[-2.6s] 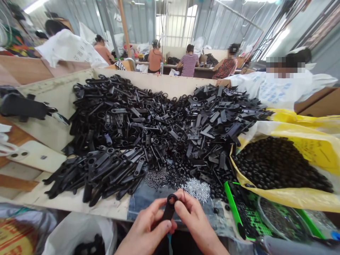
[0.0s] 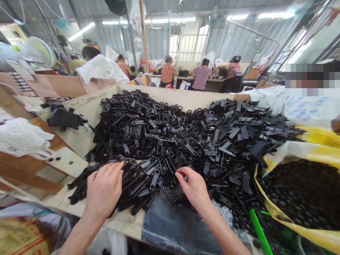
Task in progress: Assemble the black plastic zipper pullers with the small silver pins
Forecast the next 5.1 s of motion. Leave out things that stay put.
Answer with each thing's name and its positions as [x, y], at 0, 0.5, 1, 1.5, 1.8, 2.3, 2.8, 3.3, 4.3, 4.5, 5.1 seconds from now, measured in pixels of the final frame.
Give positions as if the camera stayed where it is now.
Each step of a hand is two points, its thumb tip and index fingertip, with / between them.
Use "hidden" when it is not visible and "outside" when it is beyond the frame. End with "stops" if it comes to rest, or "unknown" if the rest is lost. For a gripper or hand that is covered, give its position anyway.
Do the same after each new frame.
black plastic puller with ring end: [141, 193] [124, 169] stops
black plastic puller body with ring end: hidden hidden [170, 218] [174, 213] [180, 212] [183, 228] [184, 233] [187, 240] [184, 240] [176, 245] [174, 247]
thin metal pick tool: [184, 172] [186, 173] hidden hidden hidden hidden hidden hidden [201, 222] [198, 226] [196, 229]
small round black plastic insert: hidden hidden hidden [195, 172] [185, 210] [187, 223] [188, 228] [190, 236] [179, 240] [178, 241] [179, 237]
left hand: [121, 170]/[124, 162] [136, 186]/[137, 183] [176, 197]/[173, 201] [178, 201]/[177, 195] [187, 216]/[188, 203] [187, 237]/[195, 223] [191, 233]/[193, 226] [192, 246]/[193, 229] [176, 247]/[182, 224] outside/[181, 242] outside/[178, 239]
right hand: [178, 173]/[176, 174] [180, 172]/[180, 177] [188, 197]/[181, 195] [195, 174]/[192, 169] [191, 211]/[180, 204] [198, 223]/[189, 223] [200, 234]/[191, 231] [202, 242]/[193, 242] [183, 228]/[182, 221] [179, 227]/[177, 232] [181, 242]/[173, 228]

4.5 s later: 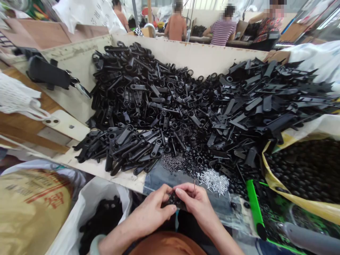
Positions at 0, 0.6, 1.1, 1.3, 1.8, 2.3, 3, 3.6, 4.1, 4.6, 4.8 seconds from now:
black plastic puller body with ring end: [172, 200] [171, 201] [172, 207] [171, 208] [170, 207] [157, 176] [156, 173] [160, 172] [157, 176] [162, 175] [161, 176]
thin metal pick tool: [194, 188] [193, 190] [190, 196] [188, 195] [186, 195] [187, 182] [182, 176] hidden hidden hidden hidden
small round black plastic insert: [174, 197] [176, 194] [177, 197] [176, 197] [175, 196] [160, 170] [159, 168] [163, 167] [160, 172] [164, 172] [164, 173]
left hand: [174, 209]/[177, 198] [179, 209]/[175, 195] [181, 209]/[179, 207] [180, 210]/[180, 206] [182, 210]/[179, 210] [162, 176]/[161, 178] [160, 173]/[162, 174] [161, 171]/[163, 176] [158, 176]/[158, 183] [158, 176]/[162, 177] [158, 177]/[162, 178]
right hand: [176, 188]/[175, 190] [177, 198]/[171, 188] [180, 200]/[171, 190] [180, 202]/[172, 189] [180, 199]/[172, 188] [181, 176]/[179, 182] [179, 175]/[175, 177] [183, 177]/[178, 179] [183, 179]/[178, 181] [187, 179]/[183, 182] [187, 178]/[182, 180]

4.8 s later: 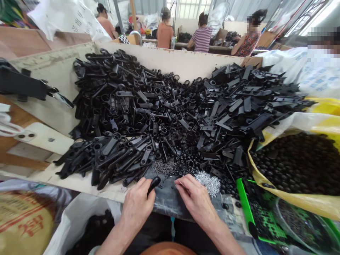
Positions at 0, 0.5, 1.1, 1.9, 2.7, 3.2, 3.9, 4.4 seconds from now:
black plastic puller body with ring end: [154, 185] [155, 183] [157, 193] [159, 196] [170, 201] [170, 203] [165, 201] [163, 201]
thin metal pick tool: hidden hidden [189, 185] [190, 193] [197, 200] [192, 201] [180, 204] [171, 206]
small round black plastic insert: [156, 181] [157, 179] [161, 187] [163, 189] [172, 192] [174, 192] [168, 195] [166, 195]
left hand: [150, 187]/[155, 186] [153, 183]/[156, 187] [171, 193]/[169, 200] [172, 196]/[168, 206] [180, 212]/[179, 207] [175, 211]/[177, 194] [170, 200]/[172, 205] [166, 202]/[167, 197]
right hand: [179, 184]/[175, 187] [176, 187]/[172, 190] [174, 194]/[172, 193] [173, 201]/[171, 201] [180, 201]/[178, 202] [176, 203]/[176, 206] [177, 208]/[169, 204] [181, 213]/[168, 207]

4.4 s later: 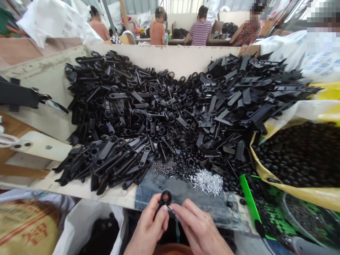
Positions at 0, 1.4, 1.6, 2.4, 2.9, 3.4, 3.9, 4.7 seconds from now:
black plastic puller body with ring end: [163, 203] [163, 205] [163, 205] [170, 208] [159, 199] [162, 197] [164, 197] [165, 193]
small round black plastic insert: [166, 197] [165, 198] [165, 197] [173, 200] [162, 190] [164, 184] [163, 182] [162, 179]
left hand: [166, 204]/[168, 198] [168, 203]/[169, 201] [169, 201]/[169, 203] [171, 210]/[175, 207] [165, 196]/[166, 196] [169, 196]/[168, 184] [164, 200]/[169, 181] [163, 193]/[168, 181]
right hand: [182, 215]/[169, 209] [181, 218]/[170, 204] [180, 216]/[170, 204] [186, 222]/[176, 212] [205, 178]/[198, 176] [207, 149]/[206, 150] [205, 153]/[201, 150] [176, 213]/[169, 209]

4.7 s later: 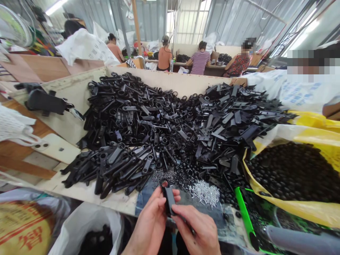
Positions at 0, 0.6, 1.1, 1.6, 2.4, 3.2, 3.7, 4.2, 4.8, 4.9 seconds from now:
black plastic puller body with ring end: hidden hidden hidden hidden hidden [168, 149] [172, 159] [164, 181] [156, 210] [158, 206]
left hand: [166, 198]/[170, 187] [170, 196]/[172, 191] [174, 198]/[174, 194] [140, 175]/[147, 163] [140, 168]/[147, 159] [175, 139]/[175, 144] [177, 149]/[179, 149] [168, 167]/[167, 165] [165, 200]/[165, 199] [168, 199]/[166, 196]
right hand: [177, 216]/[171, 211] [177, 216]/[170, 213] [182, 216]/[178, 202] [175, 197]/[171, 193] [177, 155]/[176, 156] [183, 163]/[180, 163] [192, 173]/[187, 176] [195, 160]/[195, 160] [187, 165]/[183, 166] [183, 159]/[180, 160]

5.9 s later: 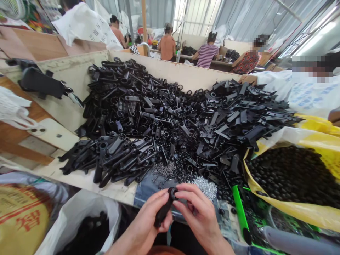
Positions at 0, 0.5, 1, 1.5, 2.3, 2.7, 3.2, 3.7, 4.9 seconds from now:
black plastic puller body with ring end: [165, 206] [167, 212] [170, 219] [171, 215] [160, 213] [159, 216] [154, 194] [151, 189] [140, 195]
thin metal pick tool: [182, 173] [184, 199] [188, 240] [204, 207] [179, 202] [176, 208] [183, 192] [164, 189] hidden
small round black plastic insert: [174, 193] [175, 200] [175, 206] [175, 212] [163, 207] [162, 209] [157, 190] [154, 185] [143, 189]
left hand: [172, 192]/[175, 193] [169, 203]/[174, 197] [177, 223]/[179, 227] [176, 219]/[181, 207] [165, 224]/[165, 213] [165, 224]/[162, 211] [154, 193]/[156, 197] [152, 189]/[154, 192] [150, 194]/[149, 196]
right hand: [178, 201]/[174, 199] [182, 206]/[173, 196] [187, 219]/[170, 208] [187, 215]/[181, 197] [167, 203]/[160, 199] [164, 211]/[157, 202] [176, 191]/[173, 195] [163, 187]/[160, 190] [162, 187]/[161, 192]

